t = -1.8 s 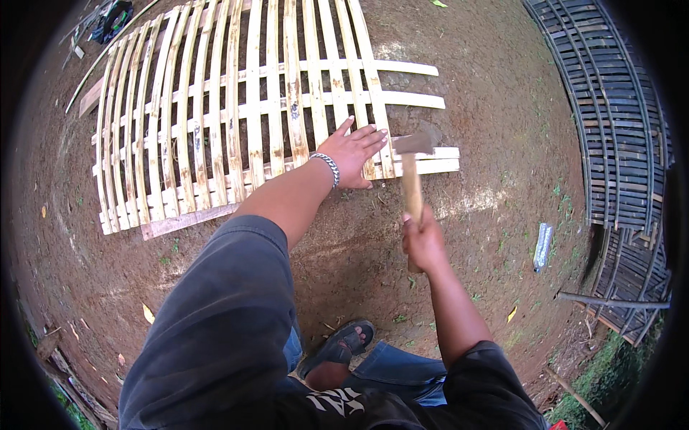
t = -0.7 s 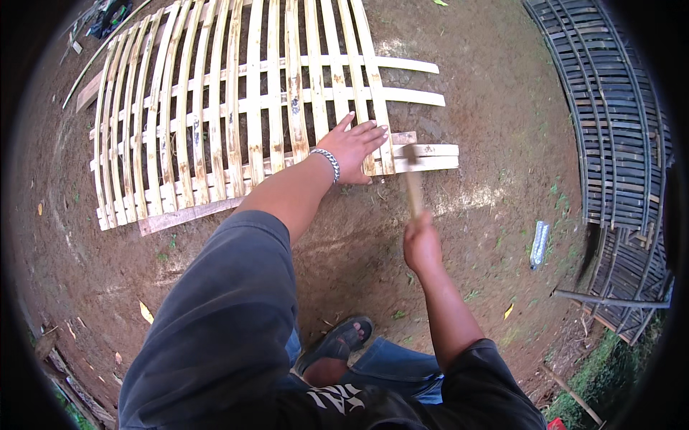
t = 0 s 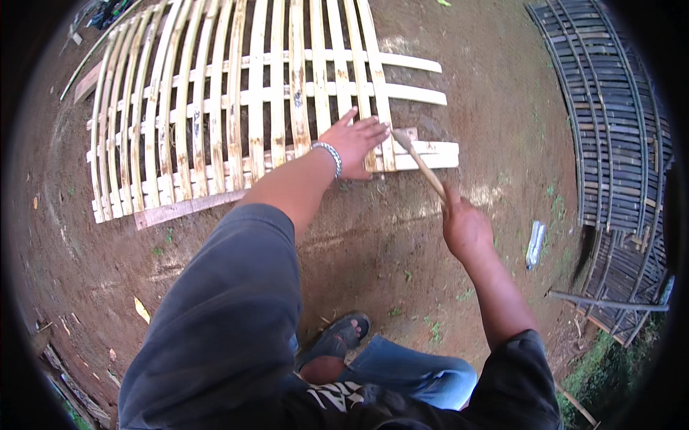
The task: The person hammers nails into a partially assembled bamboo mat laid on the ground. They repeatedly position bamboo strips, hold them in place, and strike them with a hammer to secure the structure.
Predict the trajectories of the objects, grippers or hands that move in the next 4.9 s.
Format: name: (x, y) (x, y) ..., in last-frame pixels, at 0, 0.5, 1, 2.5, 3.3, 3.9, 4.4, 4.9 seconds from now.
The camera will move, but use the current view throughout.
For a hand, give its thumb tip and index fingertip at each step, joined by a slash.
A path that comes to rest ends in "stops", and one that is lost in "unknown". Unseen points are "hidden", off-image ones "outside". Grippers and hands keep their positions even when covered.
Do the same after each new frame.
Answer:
wooden-handled hatchet hammer: (426, 172) (407, 181) (429, 184) (422, 221) (424, 256) (402, 283) stops
pale bamboo slat mat: (245, 97) (245, 97) (245, 97) (245, 97) (232, 83) (227, 91) (212, 93) (210, 94)
left hand: (368, 175)/(385, 131) (368, 175)/(386, 136) (368, 181)/(389, 140) (365, 178)/(385, 136) (155, 202)/(150, 211) (131, 182)/(147, 192) (124, 191)/(137, 210) (122, 220)/(132, 221)
right hand: (445, 208)/(447, 184) (436, 207)/(429, 183) (451, 220)/(450, 203) (412, 249)/(421, 240) (406, 269)/(427, 259) (388, 163)/(389, 170) (372, 149)/(374, 151) (375, 171)/(397, 161)

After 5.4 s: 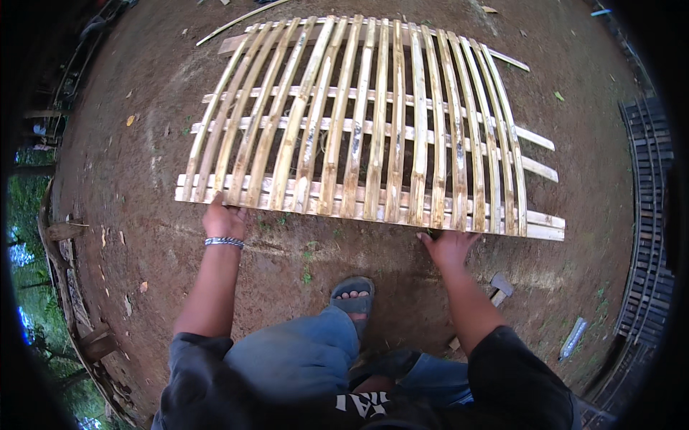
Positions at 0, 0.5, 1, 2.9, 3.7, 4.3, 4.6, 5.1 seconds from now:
wooden-handled hatchet hammer: (495, 300) (495, 300) (495, 300) (494, 315) (537, 208) (555, 186) (540, 187) (543, 158)
pale bamboo slat mat: (361, 120) (372, 122) (368, 122) (391, 111) stops
pinkish wooden plank: (343, 220) (335, 219) hidden (402, 123) stops
left hand: (217, 193)/(223, 189) (205, 193)/(210, 186) (204, 192)/(208, 184) (486, 217)/(495, 178) stops
right hand: (419, 243)/(446, 226) (415, 216)/(437, 192) unknown

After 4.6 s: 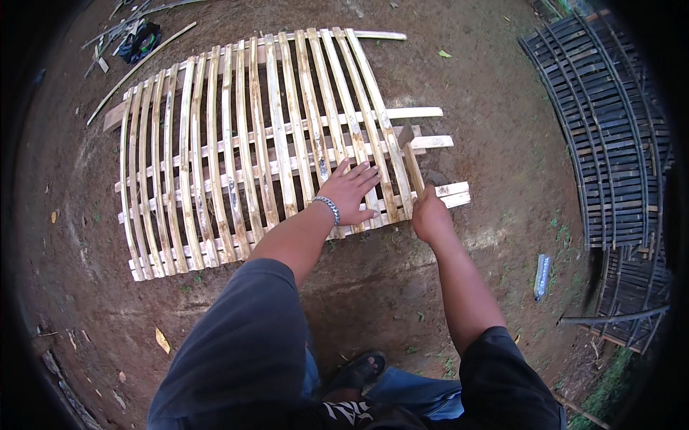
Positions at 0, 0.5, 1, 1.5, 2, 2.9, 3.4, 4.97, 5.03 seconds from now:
wooden-handled hatchet hammer: (413, 169) (406, 141) (435, 153) (434, 143) (401, 149) (399, 136) (405, 173) (381, 147) (370, 145)
right hand: (416, 201)/(424, 193) (426, 183)/(428, 166) (423, 185)/(433, 171) (416, 175)/(429, 159) (404, 180)/(414, 174) (413, 183)/(417, 167) (409, 196)/(418, 188) (407, 191)/(407, 174) (396, 183)/(397, 162)

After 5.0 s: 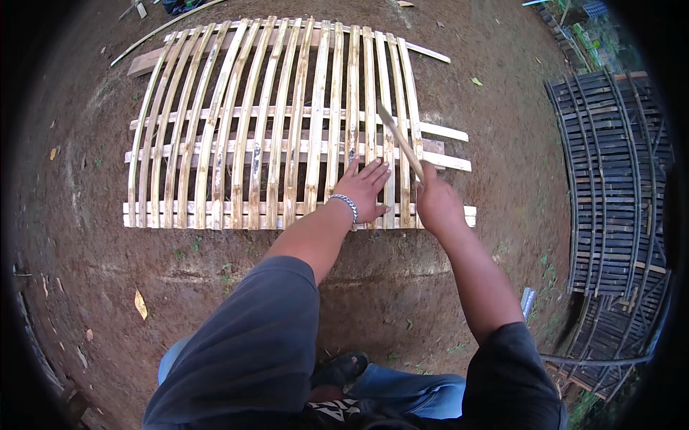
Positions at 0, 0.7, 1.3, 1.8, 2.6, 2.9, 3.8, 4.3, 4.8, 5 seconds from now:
wooden-handled hatchet hammer: (404, 146) (415, 168) (416, 174) (419, 155) (394, 153) (402, 138) (406, 169) (386, 165) (387, 159) (410, 128)
right hand: (422, 187)/(426, 168) (423, 201)/(430, 191) (424, 202)/(431, 193) (409, 191)/(419, 178) (416, 192)/(418, 180) (418, 182)/(420, 167) (416, 196)/(423, 185) (392, 192)/(400, 181) (396, 186)/(405, 179) (394, 169)/(406, 160)

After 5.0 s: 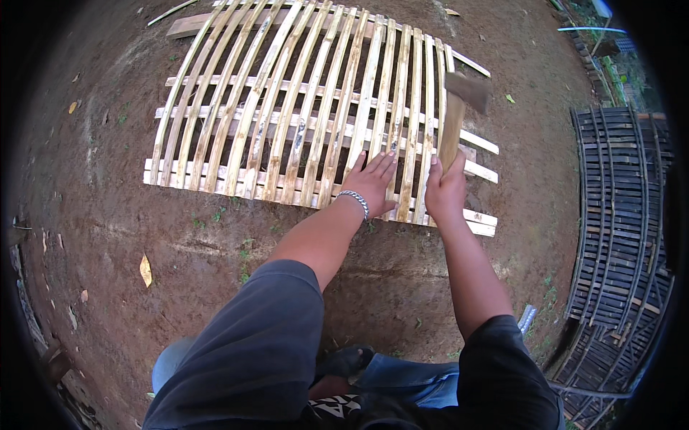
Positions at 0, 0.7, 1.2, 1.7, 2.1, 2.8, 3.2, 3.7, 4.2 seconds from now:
wooden-handled hatchet hammer: (452, 129) (431, 129) (414, 120) (412, 159) (448, 101) (396, 142) (400, 139) (398, 137) (399, 125)
right hand: (432, 165)/(443, 159) (412, 158)/(423, 150) (419, 163)/(428, 147) (418, 184)/(428, 175) (430, 136)/(440, 126) (402, 171)/(413, 162) (416, 167)/(422, 156) (407, 170)/(415, 158) (404, 156)/(413, 148)

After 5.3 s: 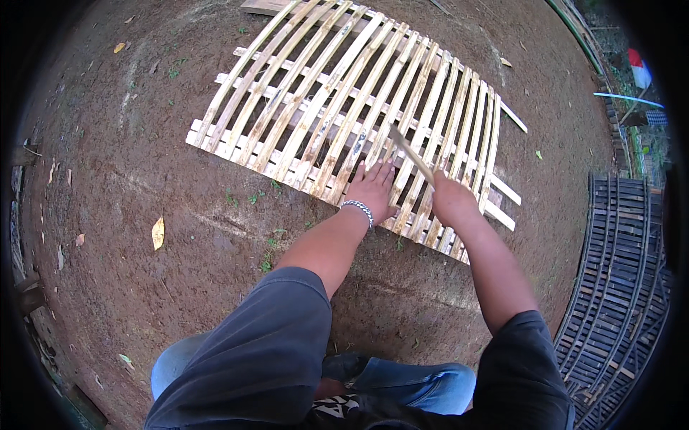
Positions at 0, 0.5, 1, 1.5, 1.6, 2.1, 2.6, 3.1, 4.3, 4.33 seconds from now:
wooden-handled hatchet hammer: (417, 160) (425, 160) (417, 137) (446, 108) (448, 129) (440, 192) (410, 162) (411, 164) (454, 262) (456, 260)
right hand: (435, 184)/(441, 168) (436, 189)/(440, 175) (430, 181)/(437, 166) (430, 144)/(443, 132) (420, 158)/(433, 149) (427, 215)/(439, 204) (409, 190)/(417, 180) (406, 196)/(416, 188) (441, 256)/(441, 258) (444, 252)/(443, 255)

